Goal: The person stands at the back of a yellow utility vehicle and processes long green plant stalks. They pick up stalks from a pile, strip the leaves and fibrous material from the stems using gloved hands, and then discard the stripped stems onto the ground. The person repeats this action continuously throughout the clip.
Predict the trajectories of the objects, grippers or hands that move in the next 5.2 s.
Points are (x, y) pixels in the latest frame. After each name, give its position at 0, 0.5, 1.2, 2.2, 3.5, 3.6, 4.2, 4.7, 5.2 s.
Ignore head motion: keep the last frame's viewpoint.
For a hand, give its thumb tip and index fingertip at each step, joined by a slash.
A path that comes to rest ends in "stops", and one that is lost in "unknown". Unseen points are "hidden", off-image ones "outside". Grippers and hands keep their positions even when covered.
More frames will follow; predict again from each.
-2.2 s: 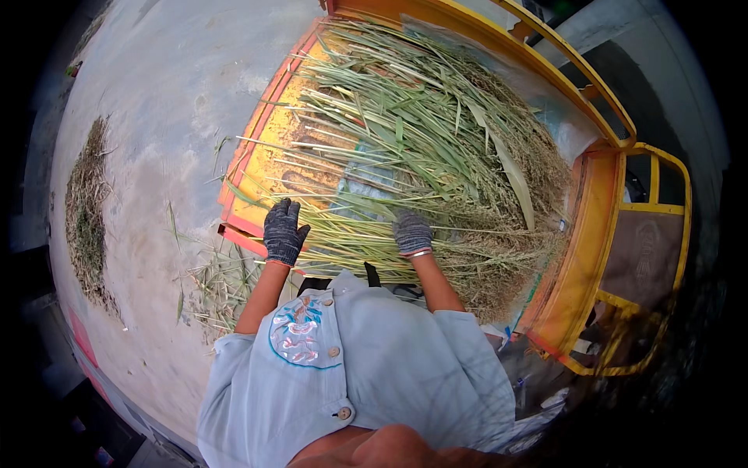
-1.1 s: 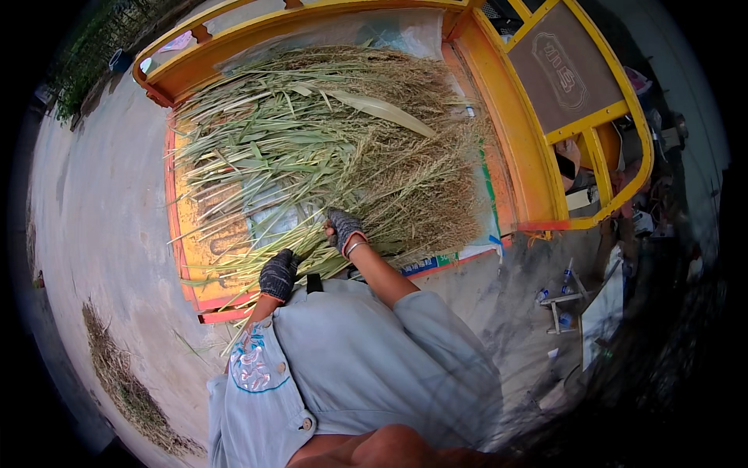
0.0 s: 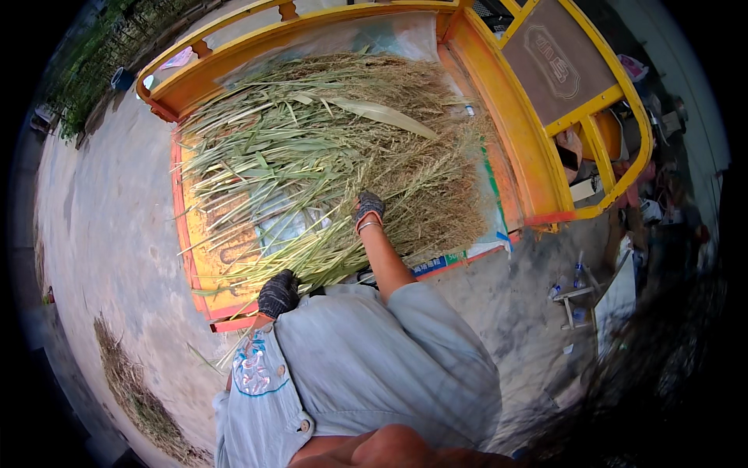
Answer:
green stalk with seed head: (353, 219) (371, 211) hidden hidden hidden hidden hidden hidden hidden
green stalk with seed head: hidden hidden hidden (308, 198) (321, 230) (317, 233) (360, 211) hidden hidden
left hand: (297, 282)/(292, 281) (202, 329)/(205, 331) (291, 267)/(289, 266) (235, 345)/(236, 354) (269, 273)/(264, 274) (261, 281)/(257, 280) (165, 353)/(161, 353) (284, 254)/(286, 246) (246, 263)/(246, 262)
right hand: (353, 198)/(351, 204) (418, 174)/(411, 180) (334, 198)/(332, 202) (320, 191)/(324, 187) (352, 219)/(350, 215) (351, 218)/(348, 214) (404, 186)/(401, 179) (320, 220)/(321, 217) (329, 220)/(329, 217)

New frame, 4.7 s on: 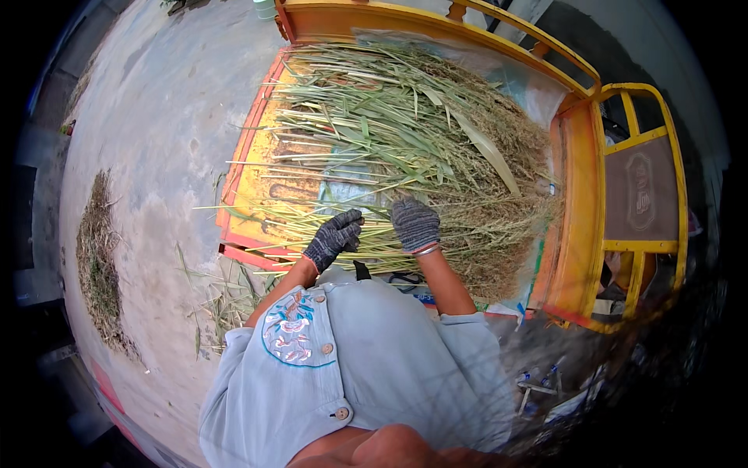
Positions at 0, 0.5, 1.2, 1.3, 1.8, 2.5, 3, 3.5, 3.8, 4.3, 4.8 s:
green stalk with seed head: (380, 209) (380, 212) (381, 226) (373, 234) (366, 226) (377, 214) (392, 227) (389, 231) (412, 240) hidden hidden
left hand: (352, 227)/(356, 220) (307, 214)/(307, 214) (347, 240)/(344, 238) (340, 244)/(336, 241) (330, 240)/(324, 237) (300, 226)/(299, 219) (306, 257)/(304, 255) (271, 254)/(267, 256) (179, 304)/(175, 314) (217, 338)/(213, 347) (203, 289)/(186, 287)
right hand: (399, 214)/(401, 212) (406, 218)/(406, 215) (389, 239)/(390, 236) (389, 244)/(389, 241) (391, 235)/(390, 231) (440, 227)/(439, 223) (442, 224)/(442, 222) (441, 222)/(440, 219) (442, 231)/(443, 229) (407, 190)/(408, 186) (413, 178)/(415, 176)

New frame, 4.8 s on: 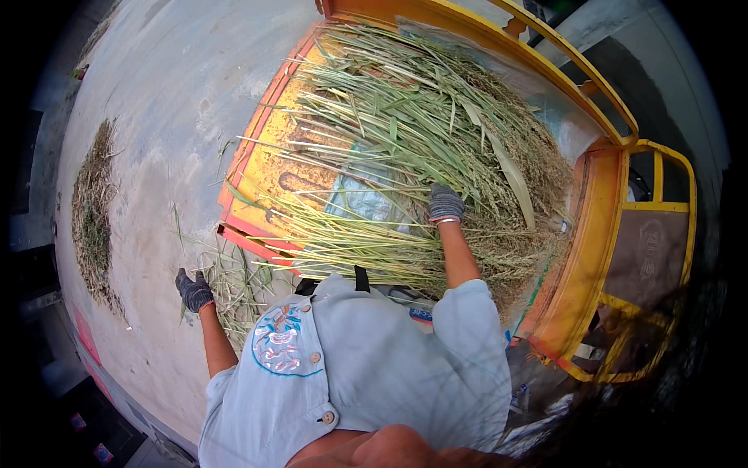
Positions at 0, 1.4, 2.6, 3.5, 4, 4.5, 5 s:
long yellow-green stalk with seed head: (409, 188) (398, 233) (433, 236) (453, 232) (456, 233) (452, 234) (455, 240)
left hand: (199, 274)/(181, 270) (358, 259)/(351, 251) (371, 271)/(370, 263) (360, 268)/(365, 258) (368, 265)/(374, 261) (348, 254)/(347, 250) (351, 267)/(352, 264)
right hand: (434, 193)/(437, 191) (422, 219)/(417, 223) (498, 202)/(486, 204) (546, 203)/(535, 202) (553, 204)/(542, 202) (550, 218)/(542, 213) (544, 218)/(534, 214)

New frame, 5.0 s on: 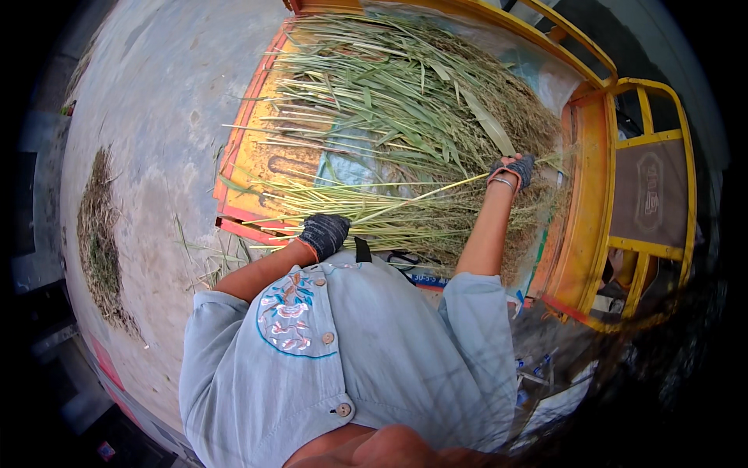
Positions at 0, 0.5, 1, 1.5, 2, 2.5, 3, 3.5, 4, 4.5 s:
long yellow-green stalk with seed head: (439, 190) (439, 191) (441, 192) (443, 193) (443, 192) (444, 191) (446, 195) (447, 193) (440, 196) (476, 197)
left hand: (340, 231)/(340, 229) (348, 238)/(343, 238) (357, 242)/(352, 239) (358, 244)/(354, 242) (358, 244)/(353, 240) (358, 245)/(355, 241) (362, 243)/(362, 242) (359, 237)/(362, 237) (350, 213)/(348, 210) (309, 229)/(310, 230)
right hand: (530, 159)/(518, 156) (527, 155)/(515, 154) (527, 155)/(513, 154) (527, 155)/(516, 151) (534, 150)/(521, 147) (536, 147)/(524, 146) (540, 145)/(528, 145) (553, 144)/(540, 143) (527, 170)/(518, 167) (592, 197)/(582, 194)

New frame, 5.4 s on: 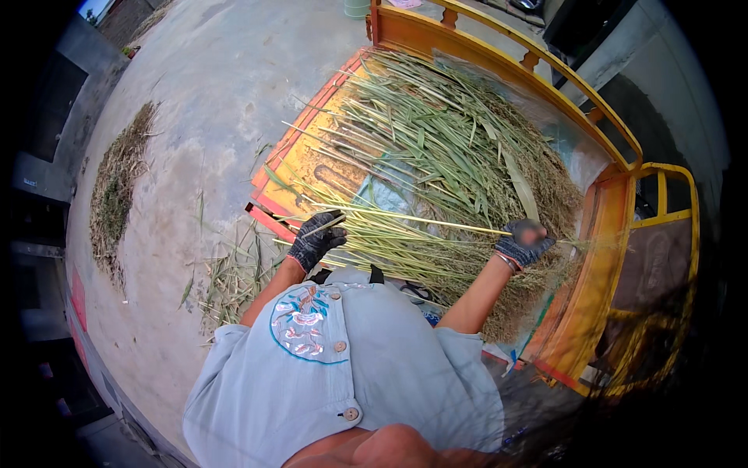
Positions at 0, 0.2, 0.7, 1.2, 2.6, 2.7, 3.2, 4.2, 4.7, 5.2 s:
black-handled scissors: (414, 290) (414, 290) (414, 290) (408, 295) (413, 310) (412, 315) (362, 257) (367, 265) (373, 279) (402, 292)
long yellow-green stalk with seed head: (453, 226) (451, 229) (432, 250) (431, 247) (402, 212) (405, 214) (410, 217) (431, 216) (431, 216) (466, 225)
left hand: (324, 219)/(331, 215) (337, 197)/(346, 197) (324, 204)/(328, 202) (322, 208)/(325, 204) (312, 196)/(312, 200) (315, 197)/(315, 200) (331, 215)/(328, 210) (217, 211)/(209, 225) (335, 193)/(331, 193) (373, 228)/(371, 223)
right hand: (553, 238)/(542, 232) (556, 250)/(546, 246) (487, 266)/(478, 269) (418, 298)/(423, 296) (409, 308)/(409, 314) (404, 315)/(405, 320) (351, 269)/(361, 261) (352, 275)/(364, 272) (372, 286)/(380, 280) (405, 291)/(408, 287)

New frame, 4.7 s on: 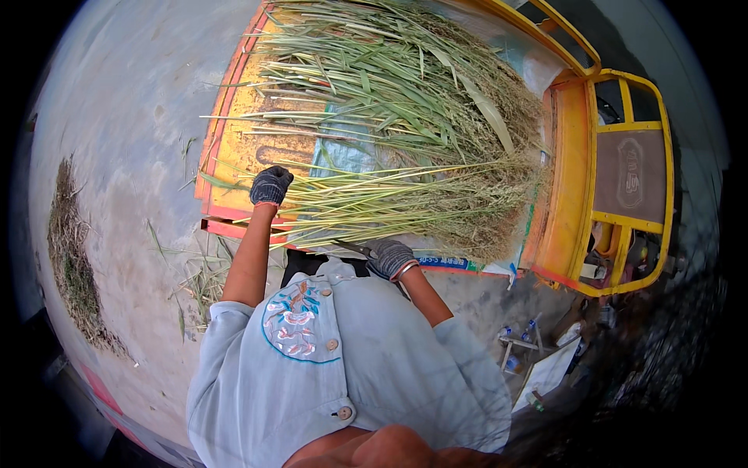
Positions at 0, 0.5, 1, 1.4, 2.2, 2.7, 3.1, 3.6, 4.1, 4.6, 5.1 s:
black-handled scissors: (366, 250) (392, 246) (406, 251) stops
long yellow-green stalk with seed head: (421, 171) (450, 173) (492, 198) (465, 196) hidden hidden hidden hidden hidden hidden hidden
leafy green stalk with seed head: hidden hidden hidden hidden hidden (381, 159) (382, 160) (397, 181) (405, 187) (410, 176) (426, 170)
left hand: (290, 175)/(285, 175) (342, 194)/(338, 189) (358, 219)/(349, 214) (342, 223)/(342, 231) (205, 274)/(201, 285) (235, 244)/(231, 246) (293, 169)/(287, 160) (386, 188)/(375, 191) (301, 214)/(296, 219) (342, 225)/(333, 223) (345, 228)/(342, 232)
right hand: (367, 258)/(371, 248) (395, 244)/(395, 238) (428, 200)/(419, 203) (464, 164)/(455, 169) (383, 200)/(379, 208) (419, 151)/(415, 157) (422, 156)/(416, 159) (426, 170)/(421, 174) (461, 164)/(452, 168) (445, 149)/(437, 156) (451, 145)/(442, 153)

